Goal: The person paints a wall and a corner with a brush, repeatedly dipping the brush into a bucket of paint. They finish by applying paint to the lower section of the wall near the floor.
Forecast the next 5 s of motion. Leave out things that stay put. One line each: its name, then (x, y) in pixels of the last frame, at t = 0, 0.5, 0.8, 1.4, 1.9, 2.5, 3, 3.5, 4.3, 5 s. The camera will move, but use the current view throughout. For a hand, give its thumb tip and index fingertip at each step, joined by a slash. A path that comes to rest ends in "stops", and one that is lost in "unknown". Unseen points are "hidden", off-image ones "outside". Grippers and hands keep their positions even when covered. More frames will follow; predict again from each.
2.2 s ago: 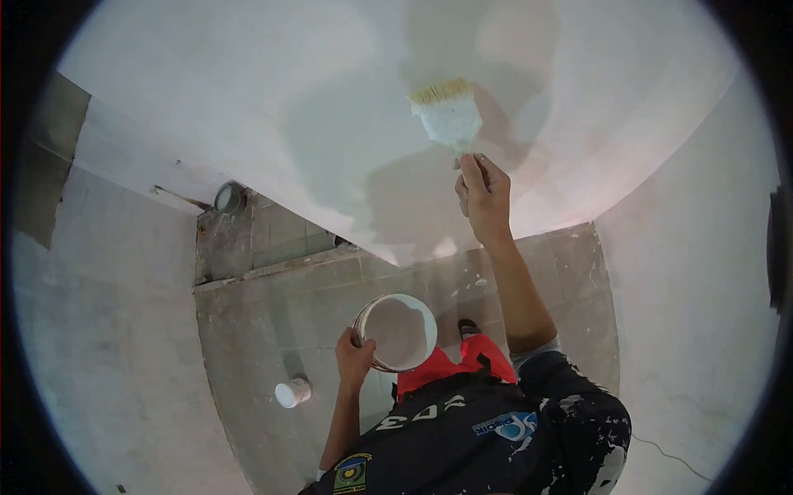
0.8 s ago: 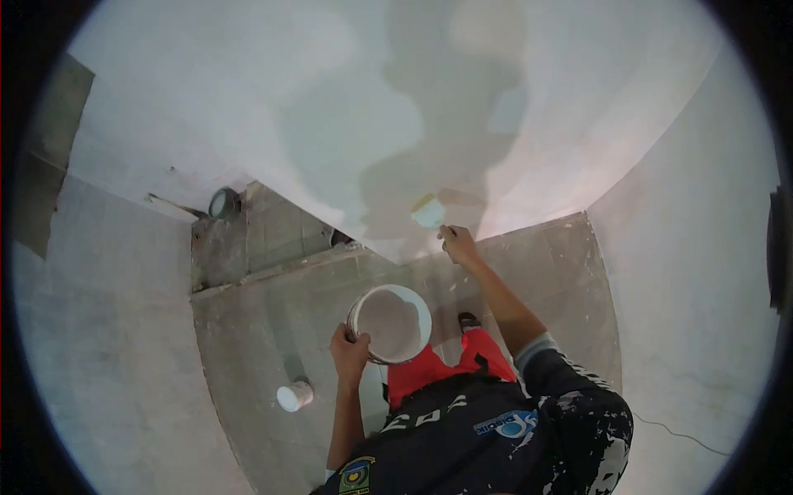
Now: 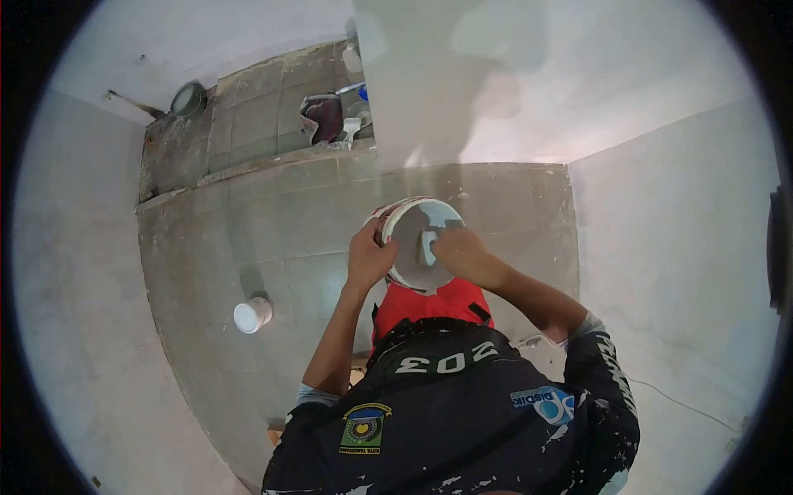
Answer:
wide white paint brush: (429, 247) (411, 238) (404, 229) (405, 232) (389, 252) (421, 236) (449, 211) (523, 141) (534, 105) (557, 79)
white paint bucket with red label: (420, 244) (403, 250) (403, 247) (405, 250) (392, 249) (388, 234) (425, 198) (455, 157) (419, 178) (415, 179)
left hand: (392, 239)/(384, 234) (374, 244)/(366, 240) (372, 242)/(363, 239) (373, 236)/(364, 234) (355, 234)/(349, 228) (355, 227)/(346, 227) (394, 194)/(380, 196) (426, 157)/(414, 160) (394, 184)/(383, 191) (390, 184)/(380, 191)
right hand: (444, 252)/(442, 249) (423, 252)/(425, 250) (414, 244)/(415, 242) (413, 245)/(415, 245) (397, 256)/(400, 254) (454, 235)/(456, 245) (478, 220)/(475, 231) (537, 160)/(528, 163) (541, 120)/(533, 129) (562, 101)/(554, 106)

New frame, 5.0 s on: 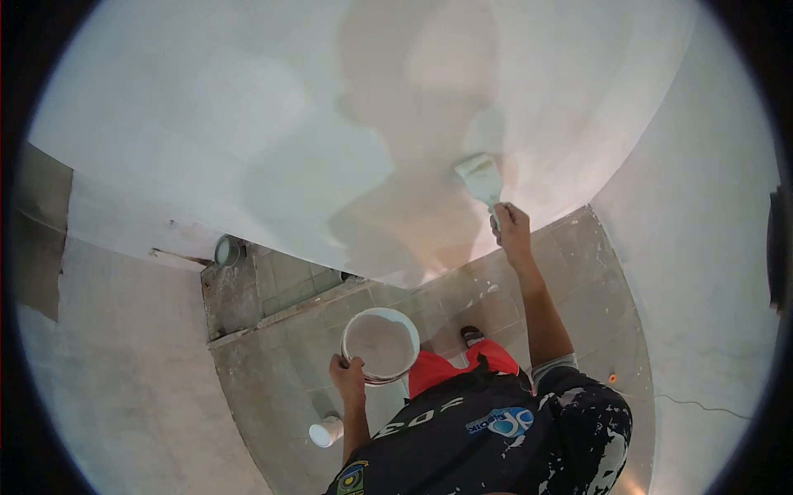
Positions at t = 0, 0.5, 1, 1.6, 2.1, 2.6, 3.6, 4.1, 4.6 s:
wide white paint brush: (483, 182) (460, 210) (470, 228) (457, 174) (441, 229) (417, 212) (410, 241) (353, 193) (389, 257)
white paint bucket with red label: (380, 345) (379, 344) (384, 342) (389, 340) (386, 341) (379, 337) (363, 335) (353, 356) (339, 356)
left hand: (358, 357)/(351, 365) (356, 357)/(348, 365) (361, 355)/(352, 362) (365, 351)/(356, 358) (364, 353)/(355, 358) (356, 349)/(349, 356) (342, 344)/(336, 347) (335, 361)/(329, 364) (323, 363)/(319, 363)
right hand: (498, 205)/(492, 215) (471, 223)/(469, 235) (477, 238)/(475, 251) (473, 200)/(471, 215) (445, 237)/(448, 248) (424, 227)/(425, 235) (417, 249)/(421, 259) (365, 212)/(368, 229) (394, 253)/(397, 268)

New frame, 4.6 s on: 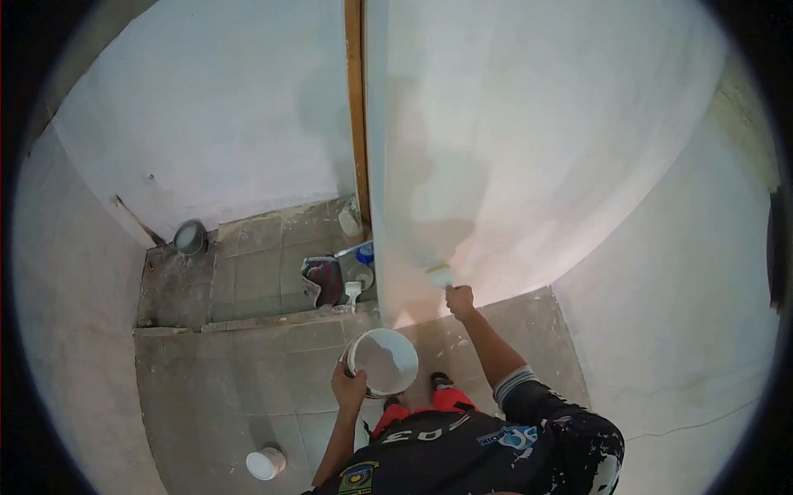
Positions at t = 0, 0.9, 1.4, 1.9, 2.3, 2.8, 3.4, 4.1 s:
wide white paint brush: (442, 277) (422, 270) (414, 380) (449, 412) (467, 401) (465, 412) (498, 401) (575, 186)
white paint bucket with red label: (382, 363) (370, 373) (394, 382) (448, 407) (474, 427) (469, 430) (460, 410) (430, 362)
left hand: (361, 369)/(353, 369) (348, 379)/(341, 377) (369, 385)/(361, 375) (426, 402)/(417, 391) (453, 418)/(447, 405) (448, 419)/(437, 413) (433, 408)/(422, 404) (403, 362)/(393, 360)
right hand: (448, 274)/(448, 287) (429, 278)/(428, 290) (442, 376)/(441, 369) (464, 414)/(457, 410) (470, 418)/(466, 411) (467, 426)/(467, 425) (527, 404)/(517, 403) (601, 228)/(583, 232)

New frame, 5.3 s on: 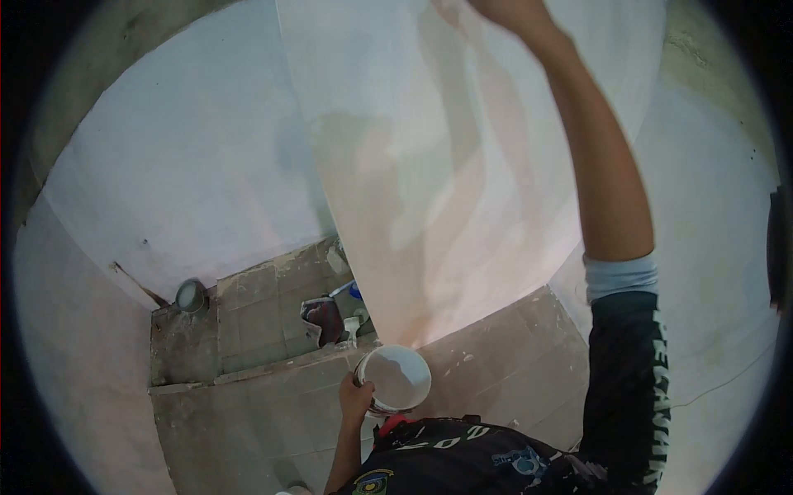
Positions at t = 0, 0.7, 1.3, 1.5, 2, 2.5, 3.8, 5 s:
wide white paint brush: hidden (478, 48) (464, 193) (467, 45) (409, 251) (407, 94) (315, 387) (238, 340)
white paint bucket with red label: (394, 380) (391, 390) (396, 394) (394, 392) (377, 389) (364, 381) (302, 397) (232, 346)
left hand: (369, 383)/(360, 384) (368, 395)/(358, 397) (372, 396)/(362, 396) (371, 396)/(361, 396) (356, 393)/(346, 395) (342, 383)/(336, 377) (290, 398)/(285, 392) (221, 353)/(219, 356)
right hand: outside (504, 50)/(505, 43) (480, 195)/(484, 191) (485, 59)/(490, 50) (421, 260)/(424, 246) (431, 127)/(436, 110) (334, 387)/(330, 378) (247, 337)/(243, 334)

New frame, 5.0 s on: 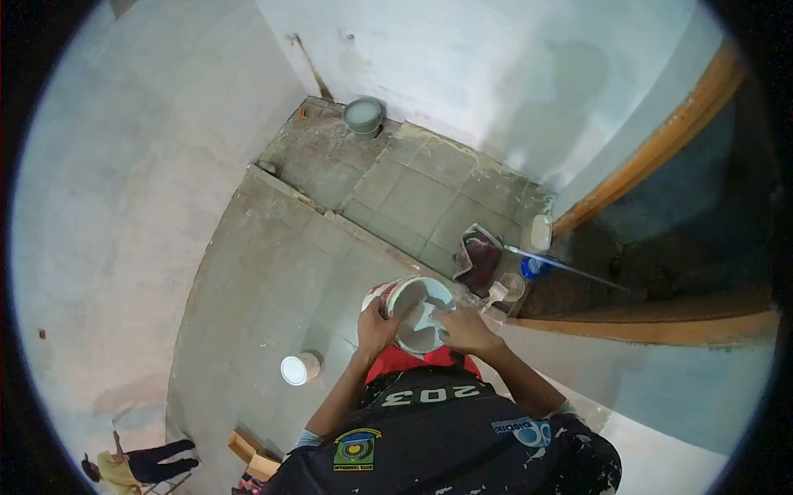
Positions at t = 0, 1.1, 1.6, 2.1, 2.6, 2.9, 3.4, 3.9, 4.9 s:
wide white paint brush: (428, 318) (310, 219) (317, 151) (345, 101) (383, 99) (395, 125) (394, 144) (394, 151) (392, 154)
white paint bucket with red label: (414, 314) (302, 226) (308, 162) (335, 113) (371, 116) (389, 138) (394, 150) stops
left hand: (394, 312)/(386, 308) (288, 218)/(286, 217) (290, 163)/(286, 163) (316, 112)/(312, 113) (361, 107)/(361, 109) (378, 131)/(380, 130) (385, 141)/(387, 142) stops
right hand: (444, 330)/(439, 316) (318, 231)/(328, 224) (332, 154)/(337, 155) (355, 103)/(359, 107) (388, 99)/(392, 103) (404, 123)/(407, 125) (399, 145)/(398, 145) (398, 153)/(398, 153) (396, 153)/(397, 155)

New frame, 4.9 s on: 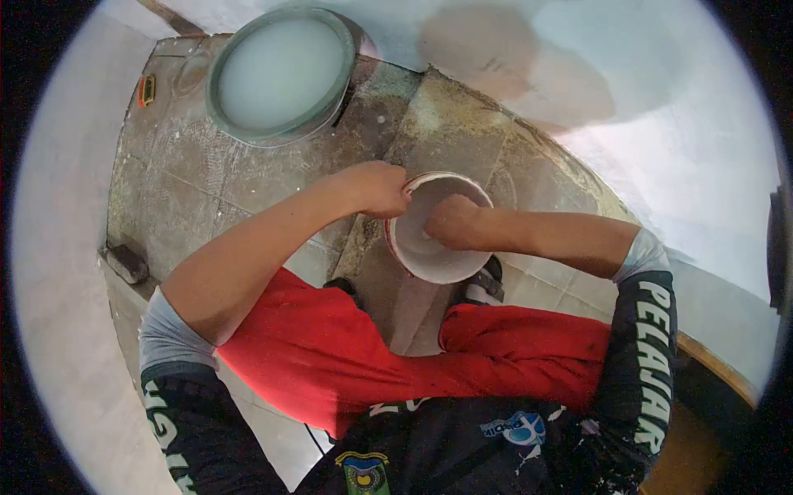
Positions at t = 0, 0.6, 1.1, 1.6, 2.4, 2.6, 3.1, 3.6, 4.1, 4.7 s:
wide white paint brush: (429, 231) (436, 228) (488, 236) (505, 134) (494, 81) (481, 102) (489, 74) (489, 88) (477, 95) (487, 83)
left hand: (410, 197)/(390, 186) (402, 195)/(384, 187) (407, 198)/(380, 192) stops
right hand: (446, 232)/(445, 231) (459, 228)/(460, 224) (519, 215)/(529, 218) (541, 160)/(534, 171) (478, 101)/(472, 105) (470, 115)/(464, 118) (473, 93)/(466, 100) (476, 94)/(468, 103) (466, 106)/(460, 113) (478, 91)/(474, 100)

